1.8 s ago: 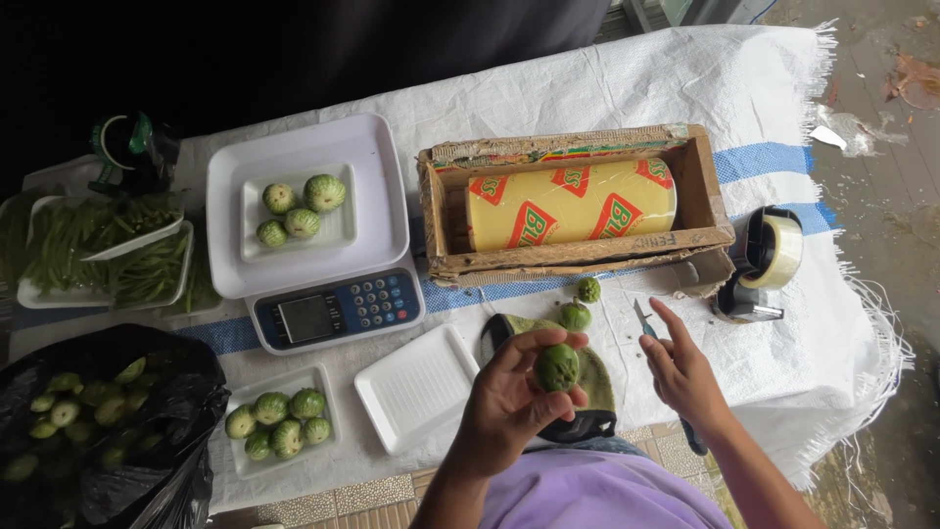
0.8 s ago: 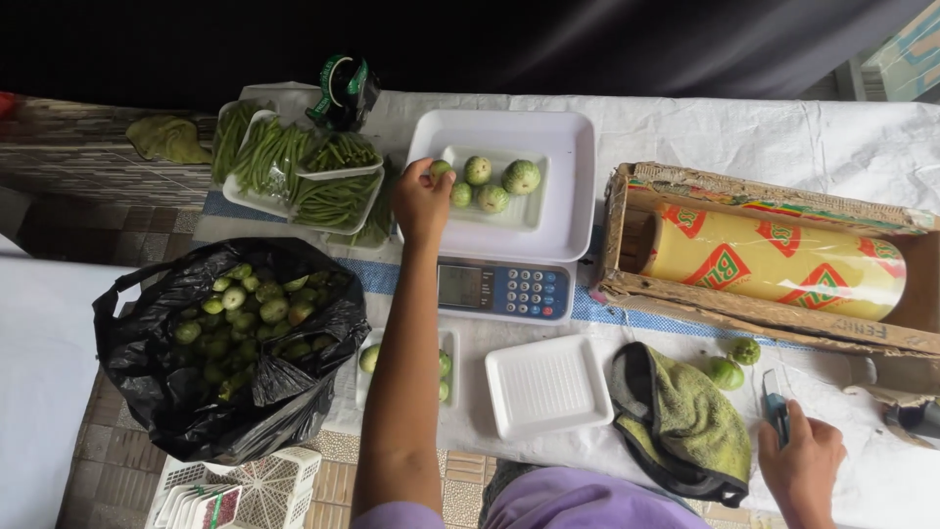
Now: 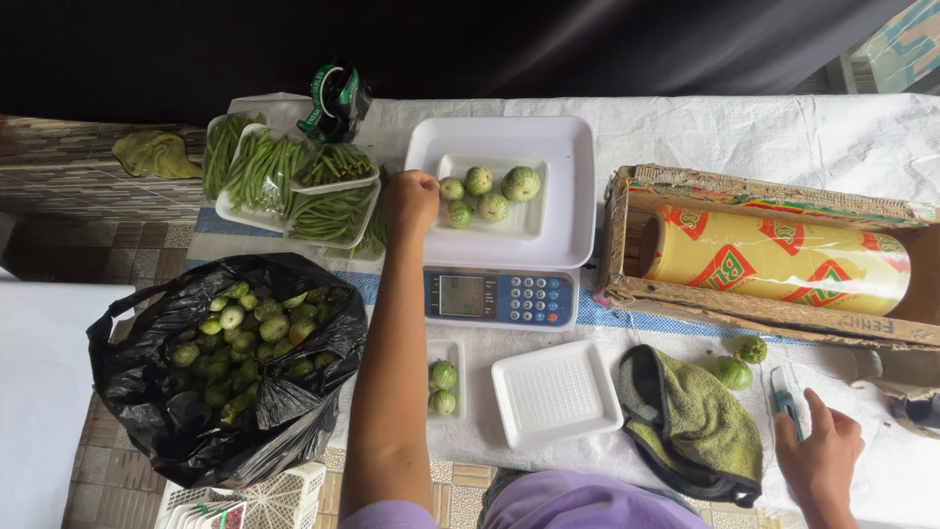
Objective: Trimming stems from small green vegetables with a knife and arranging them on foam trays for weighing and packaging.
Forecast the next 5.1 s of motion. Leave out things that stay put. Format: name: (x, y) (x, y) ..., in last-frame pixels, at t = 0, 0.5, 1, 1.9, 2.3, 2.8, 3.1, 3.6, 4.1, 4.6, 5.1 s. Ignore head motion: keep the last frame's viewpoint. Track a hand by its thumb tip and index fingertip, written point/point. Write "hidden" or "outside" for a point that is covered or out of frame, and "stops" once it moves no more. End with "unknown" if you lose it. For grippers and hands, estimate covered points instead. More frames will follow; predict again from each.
large round green eggplant: (733, 373) (733, 373) (733, 373) (702, 390) (707, 415) (705, 408) (734, 392) (737, 402) (719, 393) (732, 386) (740, 398)
blue utility knife: (787, 419) (811, 430) stops
green and black cloth: (692, 423) (692, 423) (692, 423) (728, 417) (715, 420) (740, 432) (754, 445) (777, 443) (781, 416) (795, 429) (798, 442)
left hand: (431, 183)/(439, 186) (421, 181)/(429, 178) (571, 255)/(590, 235) (712, 410)/(706, 368) (722, 444)/(705, 390) (714, 425)/(707, 388) (748, 415)/(718, 368) (754, 431)/(733, 381) (737, 413)/(718, 370) (743, 409)/(723, 366) (725, 418)/(743, 374)
right hand: (785, 414)/(809, 389) (790, 404)/(809, 376) (780, 394)/(783, 412) (769, 422)/(756, 410) (731, 380)/(720, 379) (728, 383)/(726, 376) (753, 370)/(738, 373) (751, 372)/(747, 368) (762, 417)/(768, 401) (769, 422)/(774, 410) (775, 398)/(775, 391)

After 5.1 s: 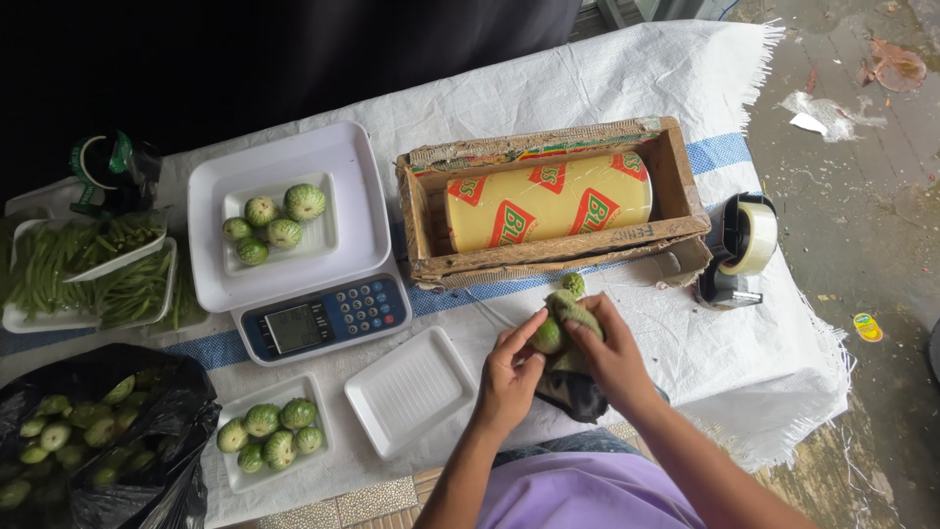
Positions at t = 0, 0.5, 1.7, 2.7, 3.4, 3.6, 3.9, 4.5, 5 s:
large round green eggplant: (545, 335) (554, 349) (500, 309) (532, 330) (526, 345) (526, 345) (529, 352) (532, 362) (534, 354)
blue utility knife: (611, 336) (611, 336) (611, 336) (648, 376) (587, 374) (589, 375) (592, 375) (589, 384) (594, 378)
green and black cloth: (571, 360) (581, 378) (552, 391) (570, 392) stops
left hand: (540, 357)/(541, 312) (559, 374)/(552, 325) (490, 318)/(487, 294) (548, 360)/(515, 301) (550, 375)/(514, 310) (548, 373)/(515, 310) (552, 378)/(519, 319) (531, 373)/(533, 321) (548, 390)/(537, 362)
right hand: (570, 325)/(572, 318) (567, 318)/(570, 322) (549, 356)/(543, 357) (633, 367)/(614, 304) (586, 394)/(556, 325) (584, 395)/(556, 325) (575, 391)/(554, 330) (578, 405)/(559, 347) (587, 399)/(559, 332)

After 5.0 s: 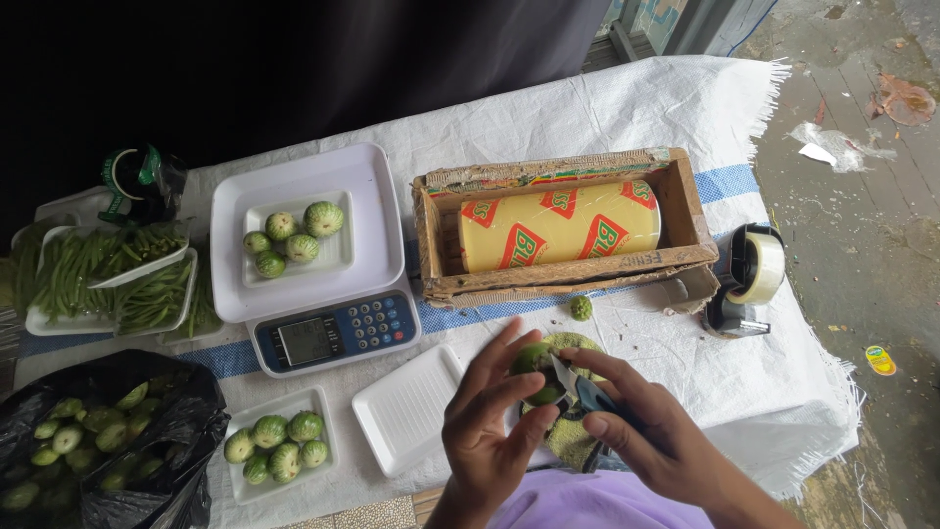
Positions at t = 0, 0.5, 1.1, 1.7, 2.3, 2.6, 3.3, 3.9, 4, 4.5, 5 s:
large round green eggplant: (538, 373) (542, 373) (538, 385) (544, 389) (534, 400) (535, 403) (530, 390) (523, 395) (516, 395) (470, 410) (374, 390)
blue utility knife: (596, 400) (605, 401) (595, 407) (597, 404) (588, 421) (589, 421) (579, 400) (574, 407) (568, 405) (519, 403) (507, 359)
left hand: (550, 409)/(540, 381) (554, 421)/(534, 355) (538, 419)/(527, 364) (522, 400)/(540, 353) (508, 375)/(558, 374) (514, 377)/(557, 383) (564, 408)/(525, 359) (517, 396)/(552, 368) (514, 395)/(548, 367) (460, 383)/(507, 388) (378, 404)/(400, 364)
right hand: (588, 420)/(563, 353) (594, 421)/(569, 353) (586, 426)/(564, 364) (591, 425)/(568, 365) (584, 447)/(546, 365) (580, 445)/(548, 371) (576, 418)/(546, 358) (566, 431)/(543, 369) (561, 425)/(541, 370) (510, 429)/(493, 373) (497, 367)/(501, 338)

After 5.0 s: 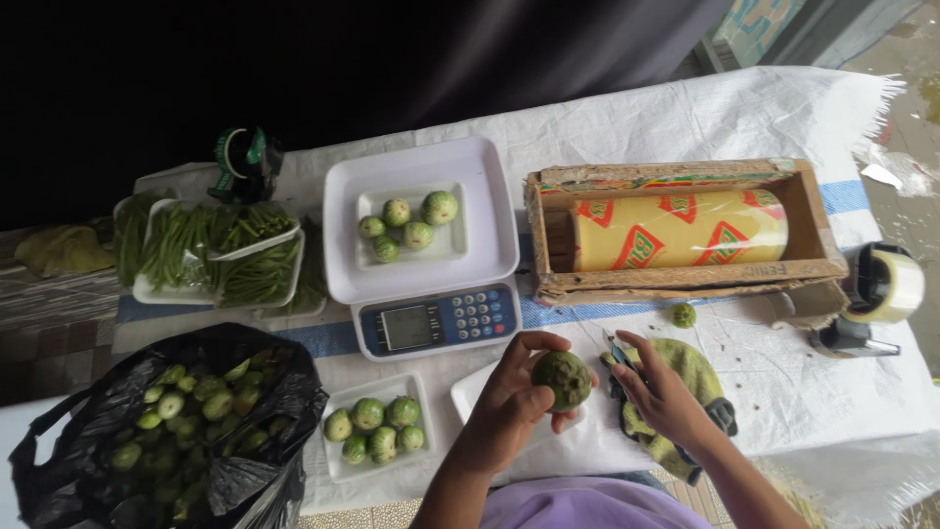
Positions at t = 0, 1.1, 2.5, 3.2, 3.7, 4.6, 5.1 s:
large round green eggplant: (561, 379) (388, 229) (430, 231) (428, 232) (427, 226) (424, 234) (425, 241)
blue utility knife: (629, 360) (565, 398) stops
left hand: (553, 394)/(563, 356) (410, 256)/(382, 194) (384, 211)/(390, 195) (398, 220)/(399, 195) (266, 205)/(260, 190) (389, 251)/(373, 232) (386, 254)/(377, 225)
right hand: (617, 368)/(614, 339) (444, 284)/(434, 223) (446, 246)/(444, 218) (438, 258)/(449, 213) (497, 220)/(524, 178) (445, 253)/(444, 217) (411, 219)/(398, 200)

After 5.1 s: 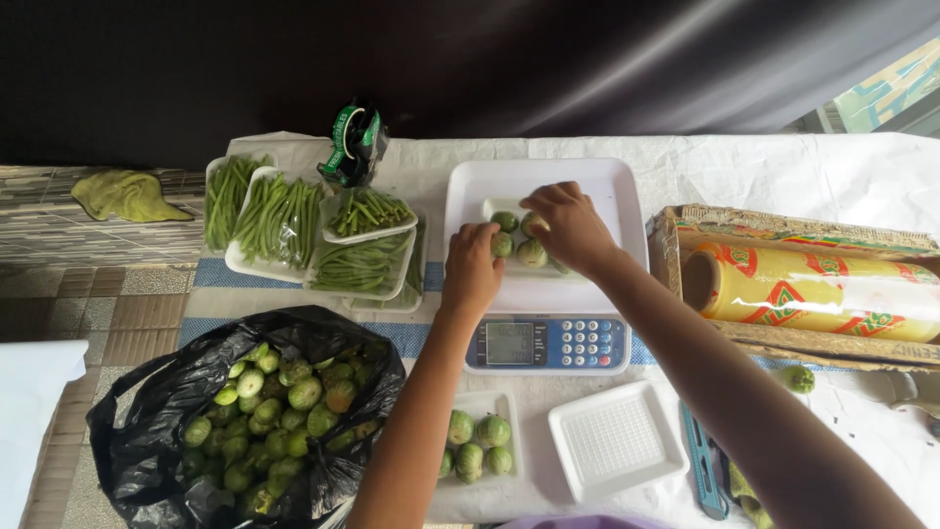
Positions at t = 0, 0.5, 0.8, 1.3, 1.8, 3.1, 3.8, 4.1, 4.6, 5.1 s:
small round green eggplant: (504, 222) (511, 210) (536, 196) hidden hidden hidden hidden hidden hidden hidden
large round green eggplant: (561, 263) (561, 263) (561, 263) (561, 263) (561, 263) hidden (573, 246) (570, 250) (558, 248) (559, 248)
pale round green eggplant: (533, 225) (533, 225) (533, 225) (536, 227) (527, 225) (510, 212) hidden hidden hidden (534, 228)
small round green eggplant: (501, 245) (502, 241) (508, 230) (505, 231) (501, 226) hidden hidden hidden hidden hidden
striped round green eggplant: (532, 253) (532, 253) (532, 253) (532, 253) (532, 253) (491, 201) (511, 224) (510, 229) (510, 238) (509, 247)
left hand: (498, 261)/(496, 230) (504, 260)/(499, 222) (512, 251)/(504, 218) (509, 266)/(507, 241) (510, 249)/(492, 217) (498, 213)/(480, 191) (523, 238)/(518, 206) (538, 250)/(540, 229) (531, 241)/(536, 223) (532, 243)/(537, 215)
right hand: (533, 230)/(523, 208) (518, 221)/(510, 195) (547, 205)/(536, 175) (546, 237)/(533, 217) (537, 237)/(524, 211) (541, 254)/(533, 226) (570, 246)/(578, 220) (565, 272)/(577, 239) (560, 273)/(561, 239) (561, 271)/(562, 237)

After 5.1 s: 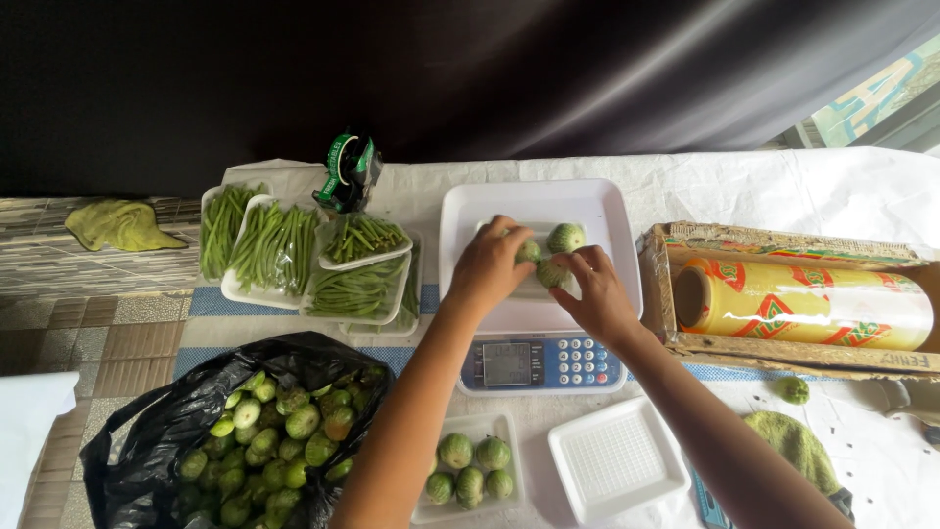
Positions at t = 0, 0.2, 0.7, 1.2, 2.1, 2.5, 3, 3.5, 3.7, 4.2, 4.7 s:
striped round green eggplant: (503, 272) (503, 276) (517, 274) (532, 272) (531, 285) (523, 287) stops
left hand: (525, 267)/(530, 239) (506, 219)/(485, 237) (531, 272)/(537, 240) (527, 293)/(536, 260) (525, 297)/(536, 275) (569, 243)/(569, 218) (550, 255)/(550, 226) (543, 243)/(552, 218) (523, 240)/(523, 232) (509, 267)/(517, 249) (504, 252)/(513, 226)
right hand: (555, 294)/(555, 260) (556, 293)/(558, 256) (556, 293)/(558, 258) (558, 294)/(564, 251) (558, 293)/(566, 263) (559, 295)/(566, 264) (552, 297)/(567, 265) (550, 307)/(577, 250) (551, 304)/(578, 242) (545, 305)/(568, 241) (551, 287)/(585, 234)

